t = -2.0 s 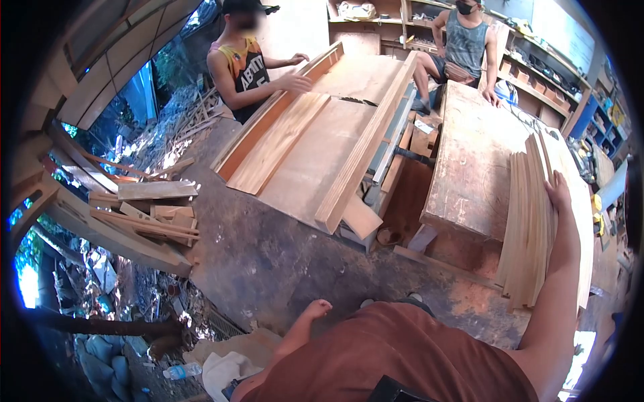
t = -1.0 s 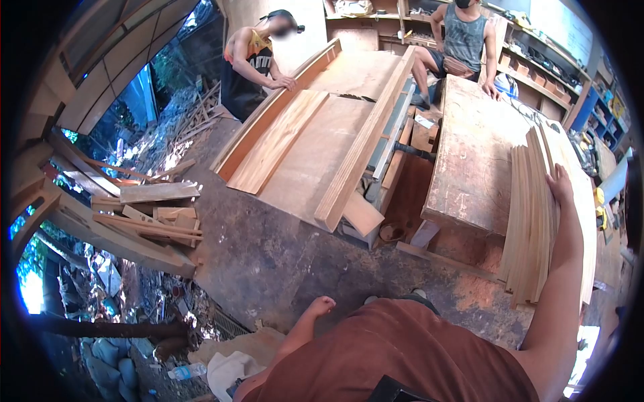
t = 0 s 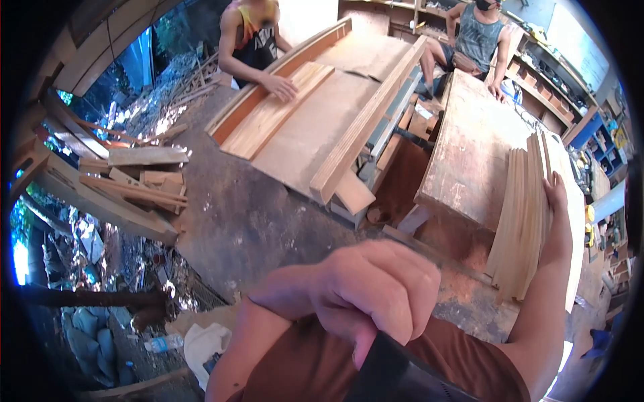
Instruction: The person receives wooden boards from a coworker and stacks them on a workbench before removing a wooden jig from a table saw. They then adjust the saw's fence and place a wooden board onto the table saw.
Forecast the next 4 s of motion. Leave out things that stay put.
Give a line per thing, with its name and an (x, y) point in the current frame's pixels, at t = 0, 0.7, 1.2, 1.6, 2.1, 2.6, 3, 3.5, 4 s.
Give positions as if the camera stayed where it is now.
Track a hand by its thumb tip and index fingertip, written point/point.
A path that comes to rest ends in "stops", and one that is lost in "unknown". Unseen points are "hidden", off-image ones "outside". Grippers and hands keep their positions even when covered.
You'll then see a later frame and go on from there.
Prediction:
left hand: (340, 372)/(389, 349) (387, 260)/(396, 254) (320, 284)/(314, 285) (344, 258)/(341, 258) (331, 279)/(327, 279) (329, 281)/(326, 281) (329, 281)/(326, 281) (329, 285)/(326, 285) (329, 286)/(325, 285)

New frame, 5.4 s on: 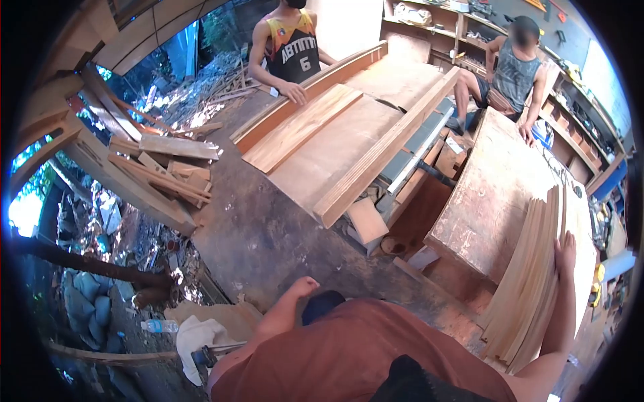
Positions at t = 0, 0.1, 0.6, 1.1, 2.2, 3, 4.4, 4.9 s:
light wooden board: (303, 127) (303, 127) (303, 127) (296, 136) (473, 213) (576, 286) stops
plywood crosscut sled jig: (349, 127) (349, 127) (349, 127) (349, 127) (349, 127) (349, 127) (327, 123) (326, 120)
left hand: (318, 285)/(317, 285) (312, 274)/(311, 274) (256, 165)/(259, 172) (255, 165)/(250, 168) (381, 298)/(412, 275) (340, 292)/(345, 281) (219, 275)/(221, 274) (232, 232)/(234, 230)
right hand: (558, 241)/(570, 232) (558, 241)/(570, 233) (418, 274)/(434, 259) (368, 300)/(387, 290) (477, 291)/(479, 268) (575, 332)/(576, 337) (318, 194)/(335, 184) (321, 188)/(340, 181)

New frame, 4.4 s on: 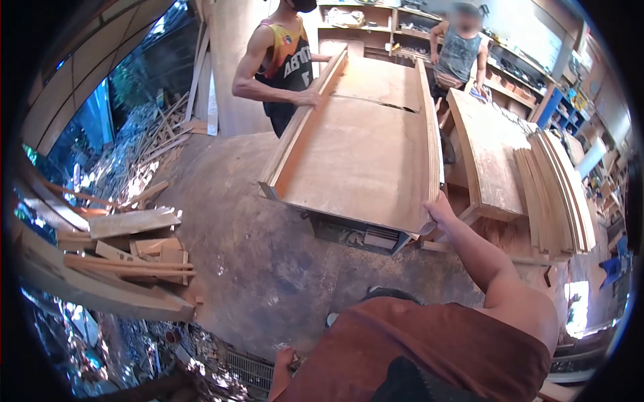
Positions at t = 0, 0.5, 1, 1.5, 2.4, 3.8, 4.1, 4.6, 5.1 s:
plywood crosscut sled jig: (360, 136) (364, 136) (317, 122) (272, 111) (225, 91) stops
silver metal saw fence: hidden hidden hidden hidden (366, 396) (379, 400) (359, 397) (305, 324) (283, 201)
left hand: (295, 349)/(292, 346) (294, 295)/(290, 292) (292, 272)/(286, 268) (248, 280)/(248, 276) (262, 231)/(268, 231) (225, 297)/(227, 290) (263, 292)/(268, 285) (262, 232)/(281, 241) (224, 165)/(241, 169)
right hand: (424, 204)/(429, 190) (426, 197)/(432, 185) (351, 182)/(365, 173) (284, 165)/(306, 154) (327, 287)/(339, 291) outside outside (322, 394)/(337, 394) (337, 238)/(349, 227)

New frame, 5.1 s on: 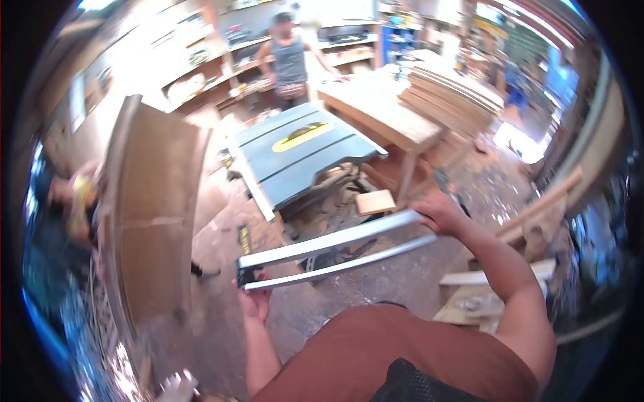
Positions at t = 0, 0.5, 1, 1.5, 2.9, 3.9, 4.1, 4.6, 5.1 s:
silver metal saw fence: (340, 249) (327, 196) (332, 171) (327, 171) (315, 172) (354, 155) (351, 154) (316, 138) (330, 163)
left hand: (232, 281)/(251, 271) (242, 242)/(260, 237) (263, 219)/(277, 219) (259, 218)/(272, 219) (280, 195)/(260, 204) (262, 196)/(257, 216) (257, 196)/(252, 214) (247, 157)/(251, 171) (250, 198)/(256, 202)
right hand: (418, 223)/(417, 209) (382, 163)/(379, 155) (367, 141)/(362, 136) (365, 142)/(361, 138) (365, 137)/(360, 134) (390, 123)/(390, 128) (386, 120)/(385, 126) (368, 106)/(369, 115) (398, 129)/(391, 136)

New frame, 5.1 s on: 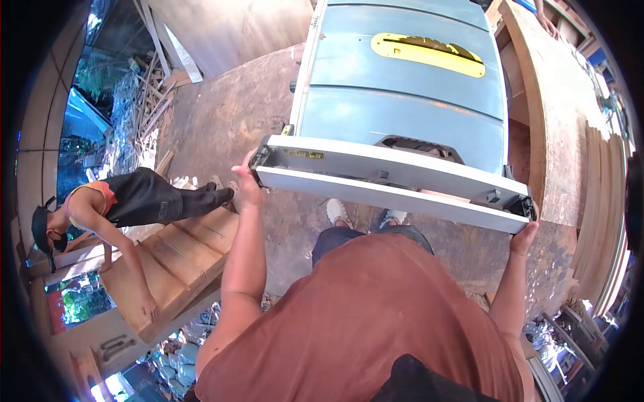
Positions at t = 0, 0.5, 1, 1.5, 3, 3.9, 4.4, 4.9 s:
silver metal saw fence: (394, 181) (391, 173) (422, 137) (416, 126) (399, 205) (368, 204) (369, 178) (379, 187)
left hand: (233, 166)/(261, 148) (240, 142)/(260, 140) (244, 119)/(259, 115) (264, 123)/(271, 117) (294, 145)/(271, 152) (272, 215)/(257, 170) (275, 159)/(279, 158) (269, 173)/(282, 172)
right hand: (537, 219)/(527, 199) (548, 211)/(534, 196) (562, 191)/(537, 176) (537, 168)/(528, 161) (509, 179)/(516, 188) (426, 229)/(425, 215) (409, 165)/(434, 163) (370, 201)/(399, 196)

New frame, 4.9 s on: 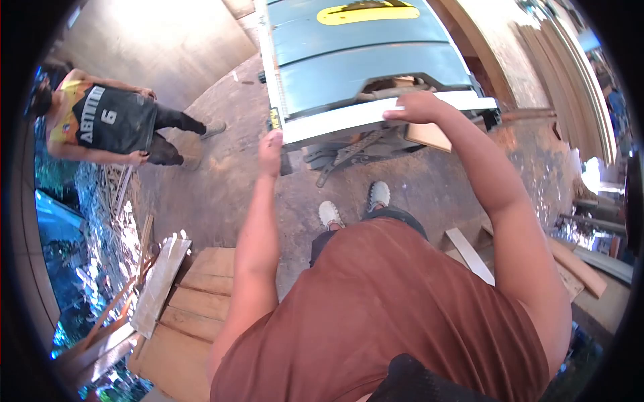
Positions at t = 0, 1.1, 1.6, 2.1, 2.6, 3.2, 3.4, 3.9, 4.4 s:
silver metal saw fence: (382, 114) (368, 120) (380, 118) (380, 118) (380, 118) (380, 118) (380, 118) (378, 129) (378, 142)
left hand: (279, 134)/(289, 135) (265, 126)/(268, 126) (267, 86)/(270, 75) (249, 79)/(261, 68) (246, 79)/(262, 67) (245, 22)/(252, 17) (241, 19)/(248, 15) (245, 23)/(253, 17) (239, 38)/(251, 32)
right hand: (385, 115)/(403, 111) (384, 127)/(401, 99) (336, 185)/(349, 185) (310, 139)/(318, 144) (312, 129)/(320, 127) (267, 67)/(271, 75) (266, 67)/(266, 69) (270, 82)/(275, 91) (270, 80)/(277, 83)

